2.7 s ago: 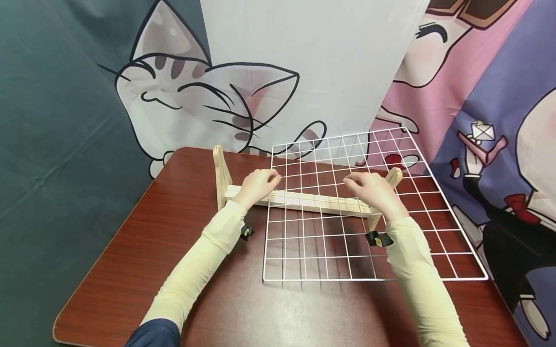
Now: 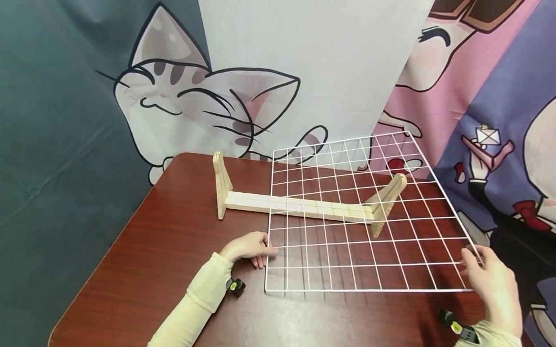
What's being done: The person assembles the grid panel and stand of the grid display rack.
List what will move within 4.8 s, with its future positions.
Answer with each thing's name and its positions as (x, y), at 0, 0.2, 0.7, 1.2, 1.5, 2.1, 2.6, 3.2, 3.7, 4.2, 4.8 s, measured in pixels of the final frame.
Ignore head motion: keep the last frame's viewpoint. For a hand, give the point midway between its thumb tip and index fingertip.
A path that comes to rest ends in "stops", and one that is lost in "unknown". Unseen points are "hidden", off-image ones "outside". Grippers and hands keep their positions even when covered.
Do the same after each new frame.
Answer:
white wire grid panel: (352, 204) (352, 204) (352, 205) (353, 200) (352, 193) (357, 183) (359, 176) (355, 171) (348, 162) (340, 144) (335, 133)
left hand: (272, 254) (271, 255) (271, 253) (269, 250) (268, 243) (272, 227) (266, 219) (259, 220) (246, 211) (237, 203) (229, 191)
right hand: (473, 250) (475, 249) (478, 249) (480, 248) (483, 246) (489, 246) (486, 249) (467, 246) (444, 240) (430, 236) (423, 229)

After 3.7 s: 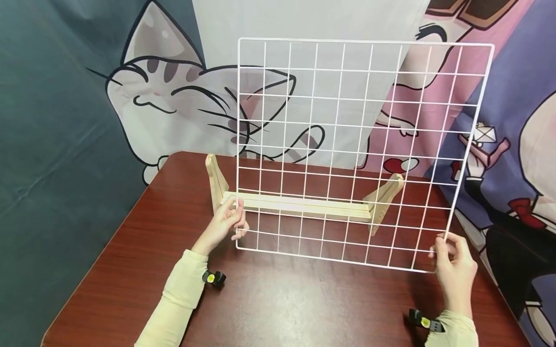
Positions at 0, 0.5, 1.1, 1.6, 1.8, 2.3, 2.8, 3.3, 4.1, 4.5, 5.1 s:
white wire grid panel: (344, 161) (337, 143) (331, 131) (328, 121) (327, 115) (327, 107) (325, 102) (322, 96) (315, 83) (317, 75) (321, 64)
left hand: (242, 211) (232, 203) (224, 191) (221, 186) (218, 181) (216, 168) (214, 159) (213, 159) (201, 145) (201, 132) (202, 120)
right hand: (440, 239) (426, 234) (419, 228) (422, 216) (422, 210) (427, 196) (426, 187) (426, 182) (418, 169) (420, 160) (420, 150)

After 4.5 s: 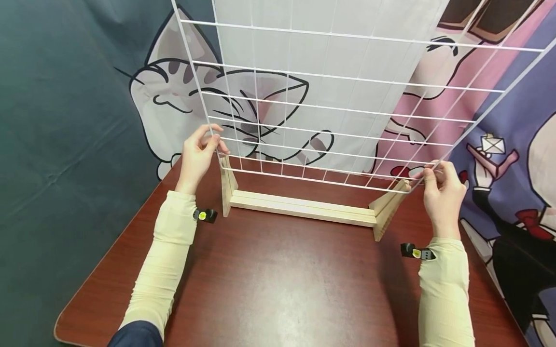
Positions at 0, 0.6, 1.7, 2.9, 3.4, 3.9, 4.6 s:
white wire grid panel: (330, 81) (334, 71) (331, 75) (330, 87) (323, 90) (320, 93) (326, 97)
left hand: (219, 131) (220, 119) (220, 123) (225, 126) (228, 135) stops
right hand: (428, 166) (428, 157) (420, 159) (416, 164) stops

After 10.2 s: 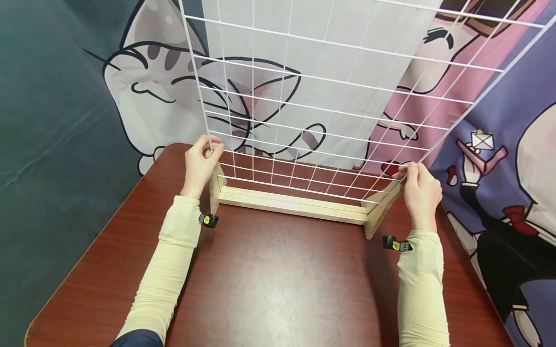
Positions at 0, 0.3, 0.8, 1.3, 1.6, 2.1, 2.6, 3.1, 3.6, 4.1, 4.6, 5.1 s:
white wire grid panel: (316, 102) (316, 103) (316, 104) (319, 112) (318, 112) (316, 116) (316, 115) (316, 117) (314, 120) (313, 123) (312, 126) (313, 129)
left hand: (219, 142) (217, 139) (215, 134) (216, 137) (216, 139) (216, 139) (215, 136) (214, 129) (214, 131) (214, 133) stops

